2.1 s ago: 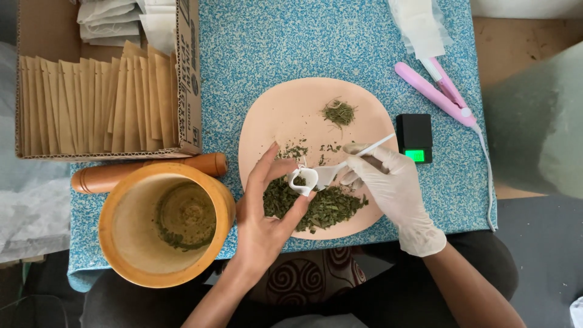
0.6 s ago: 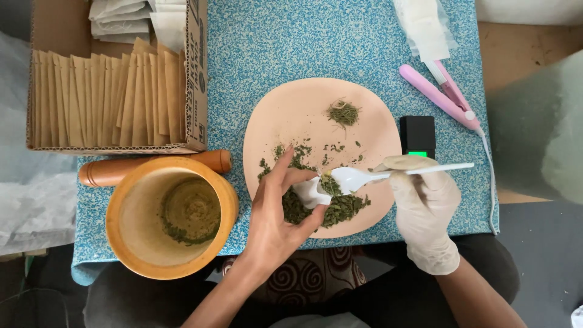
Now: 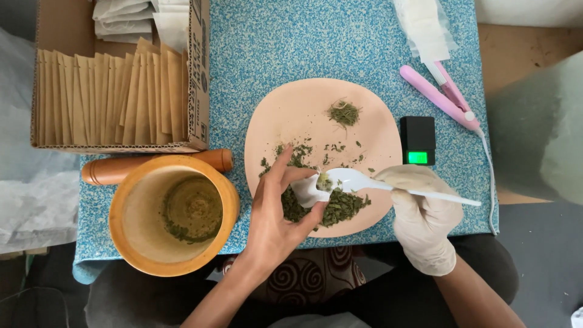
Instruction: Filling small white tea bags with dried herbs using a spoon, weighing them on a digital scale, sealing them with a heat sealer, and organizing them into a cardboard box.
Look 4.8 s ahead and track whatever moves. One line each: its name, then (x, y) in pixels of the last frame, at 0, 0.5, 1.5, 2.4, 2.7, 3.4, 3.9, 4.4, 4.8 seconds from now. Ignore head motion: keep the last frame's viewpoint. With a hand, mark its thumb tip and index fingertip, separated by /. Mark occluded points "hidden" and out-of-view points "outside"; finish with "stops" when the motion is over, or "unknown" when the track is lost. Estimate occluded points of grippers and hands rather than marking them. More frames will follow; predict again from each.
white plastic spoon: (394, 187) (412, 180) (371, 205) stops
small white tea bag: (311, 190) (314, 188) (390, 206) (404, 163) (404, 156) (429, 123) (440, 104) (445, 120) (445, 107)
left hand: (320, 207)/(287, 151) (322, 204)/(284, 147) (381, 198)/(410, 186) (385, 166)/(389, 168) (396, 182)/(396, 160) (416, 136)/(411, 133) (448, 85)/(444, 90) (456, 99)/(452, 103) (432, 112)/(429, 109)
right hand: (399, 186)/(401, 178) (415, 180)/(408, 171) (428, 250)/(383, 194) (387, 173)/(394, 147) (397, 160)/(401, 138) (416, 140)/(426, 119) (430, 112)/(440, 101) (453, 104)/(458, 97) (455, 102)/(457, 76)

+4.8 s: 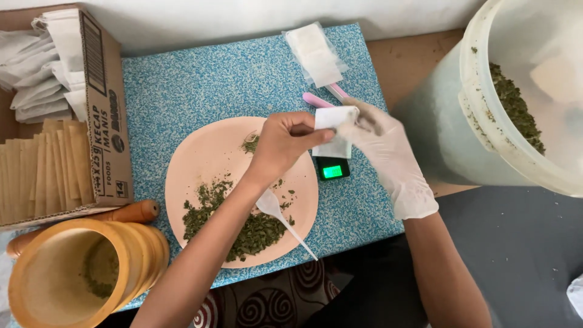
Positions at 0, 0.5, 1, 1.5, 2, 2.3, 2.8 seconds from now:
small white tea bag: (333, 131) (331, 122) (329, 132) (328, 137) (327, 140) stops
left hand: (328, 136)/(327, 133) (330, 142)/(327, 128) (315, 127)/(319, 122) (312, 131)/(313, 121) (312, 132)/(314, 122) (312, 132)/(313, 122) (311, 124)/(311, 110)
right hand: (337, 126)/(343, 101) (336, 134)/(348, 110) (335, 135)/(345, 110) (336, 134)/(340, 117) (342, 140)/(341, 124) (342, 141)/(342, 125) (363, 139)/(361, 123)

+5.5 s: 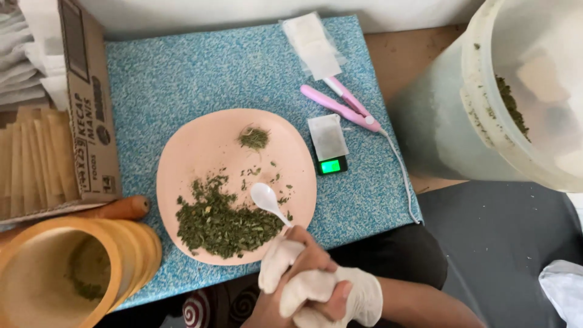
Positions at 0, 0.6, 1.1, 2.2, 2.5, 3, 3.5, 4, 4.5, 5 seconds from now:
small white tea bag: (327, 137) (327, 137) (327, 137) (327, 137) (323, 134) (308, 220) outside outside outside (44, 87)
left hand: (288, 302)/(279, 290) (296, 303)/(282, 293) (375, 241)/(335, 210) (309, 119)/(298, 118) (310, 121)/(305, 119) (303, 234)/(300, 191) outside outside (45, 86)/(40, 61) (47, 91)/(47, 71)
right hand: (244, 207)/(192, 172) outside/(178, 270) (362, 259)/(341, 155) (343, 107)/(344, 106) (342, 111)/(343, 107) (343, 207)/(338, 197) (91, 202)/(63, 150) outside (5, 79)/(23, 56) outside

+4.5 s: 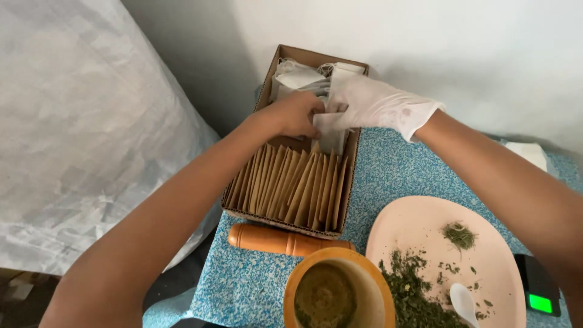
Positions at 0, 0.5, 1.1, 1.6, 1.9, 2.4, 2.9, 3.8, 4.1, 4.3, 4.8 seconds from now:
small white tea bag: (329, 130) (324, 142) (317, 147) stops
small white tea bag: (346, 75) (346, 75) (346, 75) (342, 90) (342, 91) (334, 102) (338, 109) hidden hidden hidden hidden
clear plastic packet of empty tea bags: (530, 155) (530, 155) (530, 155) (530, 155) (530, 155) (530, 155) (530, 155) (530, 155) (530, 155) (531, 185) (520, 179)
left hand: (317, 139)/(317, 122) (308, 140)/(312, 127) (326, 100)/(327, 82) (331, 108)/(333, 97) (326, 109)/(322, 99) (328, 128)/(317, 93) (320, 109)/(321, 103) outside (536, 231)/(577, 214) (502, 196)/(550, 187) (512, 218)/(527, 203)
right hand: (326, 135)/(332, 122) (338, 85)/(336, 85) (388, 84)/(387, 83) (369, 76)/(365, 73) (336, 94)/(339, 78) (343, 105)/(350, 106) (332, 107)/(344, 95) outside (548, 239)/(566, 223) (523, 224)/(535, 215) (523, 216)/(531, 221)

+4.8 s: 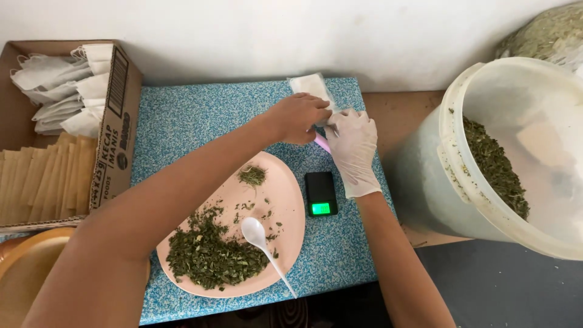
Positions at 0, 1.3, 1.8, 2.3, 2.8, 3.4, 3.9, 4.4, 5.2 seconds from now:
small white tea bag: hidden (272, 141) (228, 222) (202, 236) (195, 233) (202, 233) (203, 234) (207, 237) (202, 239)
left hand: (313, 132)/(326, 115) (249, 166)/(251, 170) (201, 247)/(202, 247) (193, 260)/(192, 262) (196, 268)/(197, 256) (202, 266)/(199, 259) (200, 269)/(197, 267) (205, 272)/(203, 267) (201, 271)/(195, 267)
right hand: (325, 127)/(330, 129) (297, 139)/(298, 132) (253, 215)/(260, 212) (195, 268)/(201, 259) (228, 252)/(224, 240) (224, 260)/(222, 252) (235, 252)/(234, 244) (237, 250)/(236, 242) (232, 256)/(230, 250)

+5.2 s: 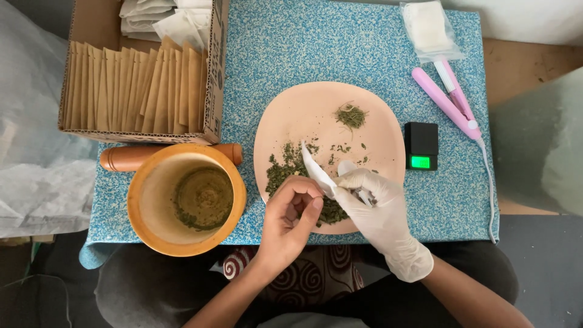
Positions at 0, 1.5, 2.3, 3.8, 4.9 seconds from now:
small white tea bag: (317, 172) (341, 210) (348, 215) stops
left hand: (321, 204)/(319, 199) (325, 203)/(330, 201) (321, 213)/(329, 191) (317, 209)/(322, 210) (316, 214)/(312, 197)
right hand: (339, 196)/(340, 189) (335, 217)/(334, 212) (341, 225)/(341, 219) (333, 212)/(331, 200) (340, 213)/(337, 200)

